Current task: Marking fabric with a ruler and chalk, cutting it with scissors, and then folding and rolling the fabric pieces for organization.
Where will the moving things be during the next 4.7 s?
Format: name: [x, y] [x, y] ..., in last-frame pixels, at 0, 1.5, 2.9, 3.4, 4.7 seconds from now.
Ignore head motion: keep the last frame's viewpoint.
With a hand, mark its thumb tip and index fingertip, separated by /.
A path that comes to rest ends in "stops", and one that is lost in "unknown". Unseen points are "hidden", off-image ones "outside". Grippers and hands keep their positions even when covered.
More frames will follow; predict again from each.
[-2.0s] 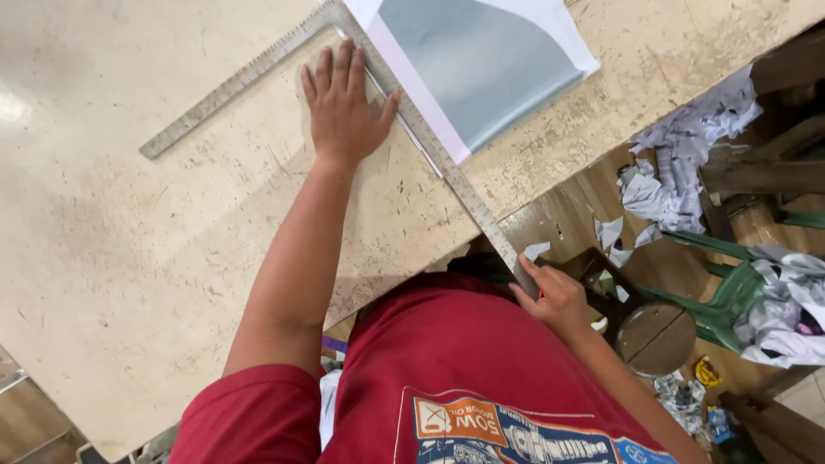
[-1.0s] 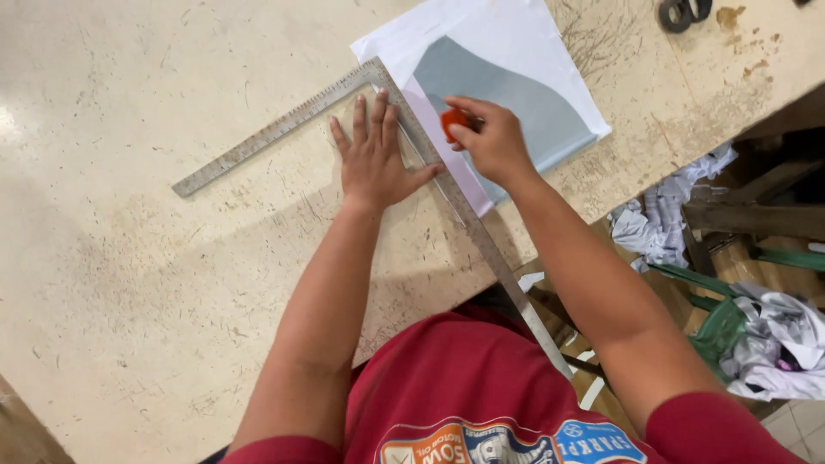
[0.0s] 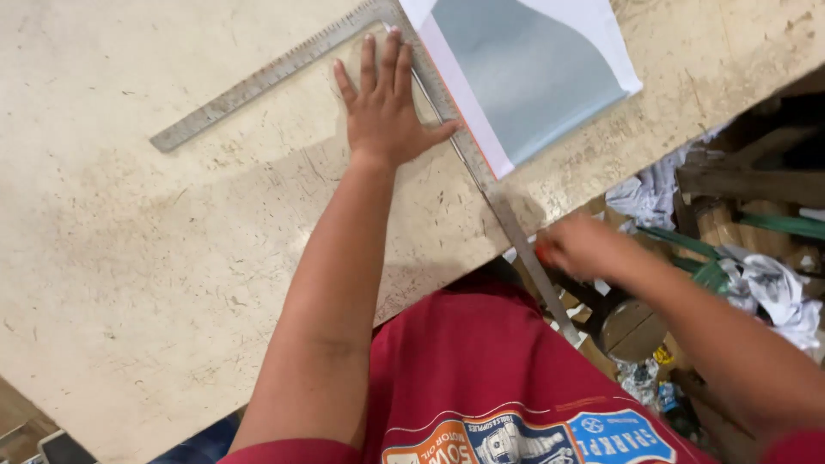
metal L-square ruler: [454, 129] [498, 233] [494, 78] [384, 102] [371, 119]
orange tailor's chalk: [543, 251] [697, 190] [624, 175] [572, 223] [682, 69]
left hand: [462, 123]/[404, 40] [415, 245]/[404, 226] [567, 223]/[548, 235] [549, 218]/[546, 211] [499, 235]/[492, 232]
right hand: [552, 255]/[553, 261] [700, 186]/[704, 196] [595, 194]/[591, 180] [550, 230]/[566, 244] [669, 69]/[671, 64]

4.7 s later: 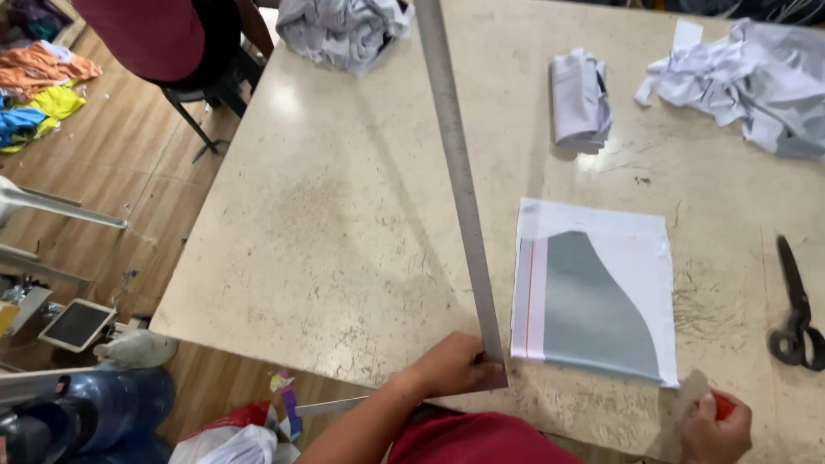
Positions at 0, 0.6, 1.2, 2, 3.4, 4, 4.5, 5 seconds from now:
metal L-square ruler: [473, 245] [501, 241] [550, 186] [637, 293] [636, 281] [624, 250] [621, 248] [614, 252]
orange tailor's chalk: [722, 406] [723, 404] [733, 405] [571, 402] [529, 391] [532, 390] [531, 390] [602, 414]
left hand: [496, 367]/[493, 367] [490, 361]/[476, 364] [538, 294]/[528, 302] [633, 319]/[622, 318] [633, 334]/[622, 333] [615, 328]/[608, 324] [612, 322]/[604, 318] [590, 335]/[584, 333]
right hand: [710, 398]/[714, 396] [714, 392]/[721, 393] [727, 391]/[727, 390] [556, 386]/[570, 372] [512, 384]/[528, 352] [515, 380]/[526, 352] [514, 378]/[527, 353] [589, 394]/[593, 395]

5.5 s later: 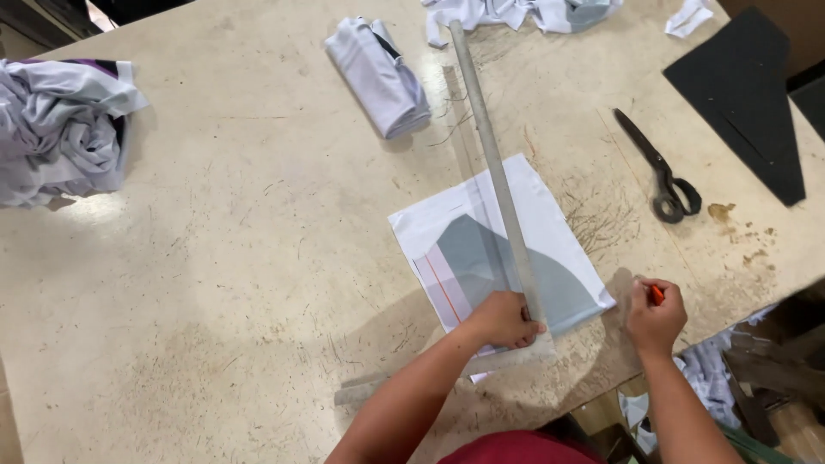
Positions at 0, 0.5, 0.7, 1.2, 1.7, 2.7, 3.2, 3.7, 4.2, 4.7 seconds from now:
metal L-square ruler: [511, 222] [501, 207] [498, 201] [532, 215] [545, 274] [535, 282] [540, 289] [548, 290] [545, 281] [547, 275]
orange tailor's chalk: [656, 295] [663, 296] [602, 338] [523, 400] [520, 405] [513, 416] [514, 416] [515, 418] [555, 383] [577, 323]
left hand: [545, 329]/[528, 339] [535, 308]/[520, 305] [537, 308]/[518, 306] [558, 293]/[544, 291] [556, 303]/[546, 303] [549, 313]/[540, 312] [547, 310]/[538, 308] [556, 308]/[546, 308] [556, 309]/[542, 309] [558, 312]/[551, 307]
right hand: [639, 283]/[643, 283] [650, 286]/[654, 285] [587, 332]/[590, 324] [518, 399]/[516, 388] [490, 418]/[489, 374] [491, 414]/[490, 376] [492, 413]/[490, 374] [493, 414]/[489, 377] [556, 395]/[556, 373] [573, 324]/[573, 313]

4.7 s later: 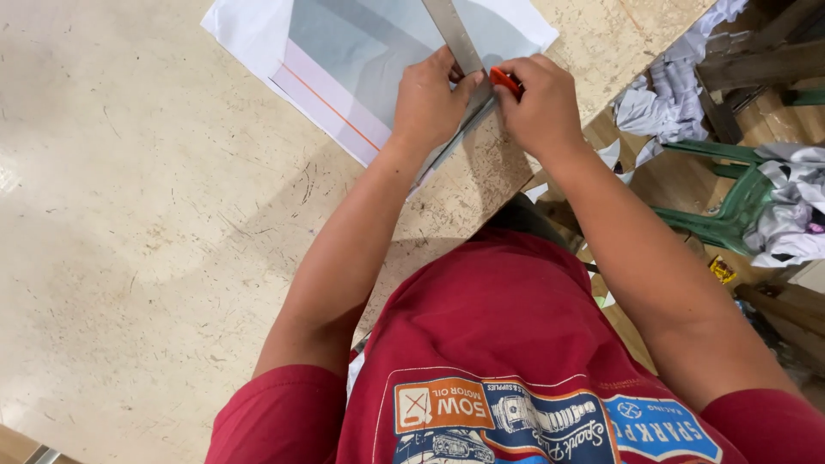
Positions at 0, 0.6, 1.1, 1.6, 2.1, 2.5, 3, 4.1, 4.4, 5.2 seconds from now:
metal L-square ruler: [450, 26] [447, 8] outside [274, 124] [257, 70] [263, 60] [262, 67] [261, 71] [267, 74] [272, 72]
orange tailor's chalk: [504, 81] [580, 111] [527, 142] [557, 92] [540, 121] [527, 142] stops
left hand: [476, 76]/[467, 73] [472, 59]/[459, 61] outside [311, 189]/[233, 204] [246, 98]/[224, 108] [249, 84]/[221, 98] [252, 86]/[226, 101] [256, 92]/[230, 108] [262, 95]/[235, 110] [267, 106]/[232, 108]
right hand: [499, 84]/[497, 69] [573, 120]/[590, 103] [527, 155]/[523, 142] [556, 92]/[564, 90] [535, 124]/[542, 121] [523, 147]/[526, 143] [519, 147]/[525, 143] [520, 150]/[528, 144] stops

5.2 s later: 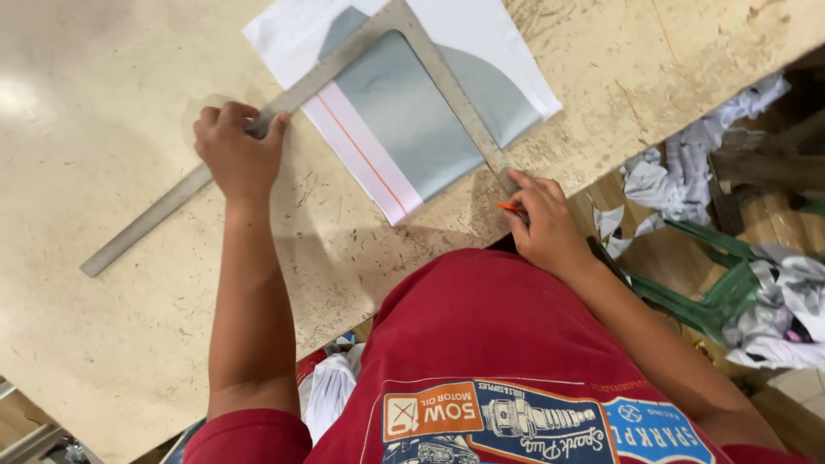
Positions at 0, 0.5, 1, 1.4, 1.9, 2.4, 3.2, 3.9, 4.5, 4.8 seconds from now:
metal L-square ruler: [294, 95] [296, 96] [298, 87] [291, 97] [284, 101] [274, 116] [282, 131] [282, 132] [276, 122] [270, 105]
orange tailor's chalk: [509, 208] [513, 208] [511, 207] [507, 208] [518, 198] [337, 8] [324, 15] [331, 32] [410, 17] [464, 7]
left hand: [285, 120]/[252, 116] [286, 119]/[257, 117] [292, 111]/[266, 106] [424, 103]/[391, 66] [467, 103]/[423, 29] [461, 105]/[430, 41] [460, 111]/[425, 57] [461, 107]/[431, 43] [457, 110]/[426, 42] [452, 105]/[414, 43]
right hand: [503, 213]/[512, 208] [505, 212]/[514, 207] [505, 211]/[512, 206] [502, 214]/[510, 206] [516, 205]/[520, 205] [338, 21]/[347, 7] [333, 26]/[334, 21] [340, 26]/[324, 28] [336, 31]/[344, 24] [453, 32]/[453, 17]

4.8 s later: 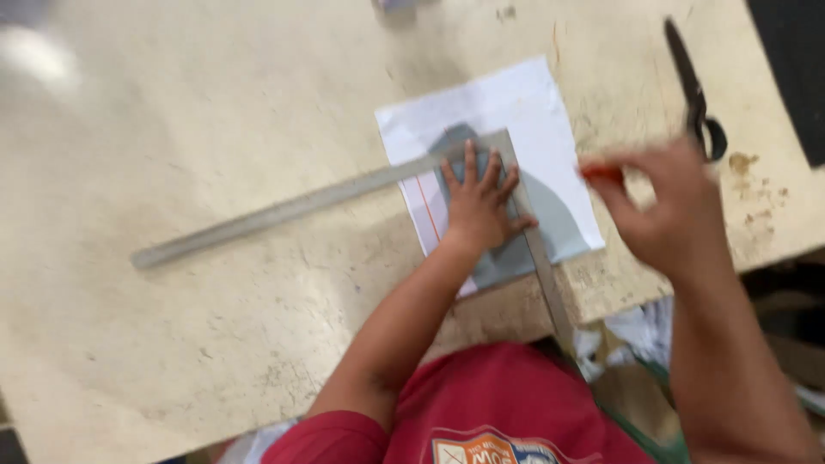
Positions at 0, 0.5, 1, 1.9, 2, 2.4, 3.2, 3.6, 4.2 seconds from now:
metal L-square ruler: [384, 177] [397, 179] [407, 176] [252, 449] outside [214, 408] [329, 355] [327, 351] [328, 348]
orange tailor's chalk: [599, 171] [556, 288] [575, 266] [546, 315] [520, 320] [490, 327] [480, 333] [480, 328] [484, 267]
left hand: [540, 223]/[518, 168] [537, 210]/[526, 170] [542, 218]/[535, 199] [440, 266]/[405, 288] [324, 225]/[302, 212] unknown
right hand: [586, 185]/[586, 174] [556, 293]/[552, 285] [575, 268]/[581, 272] [550, 326]/[552, 322] [528, 330]/[511, 301] [487, 332]/[493, 321] [477, 334]/[485, 321] [477, 329]/[483, 318] [480, 276]/[475, 267]

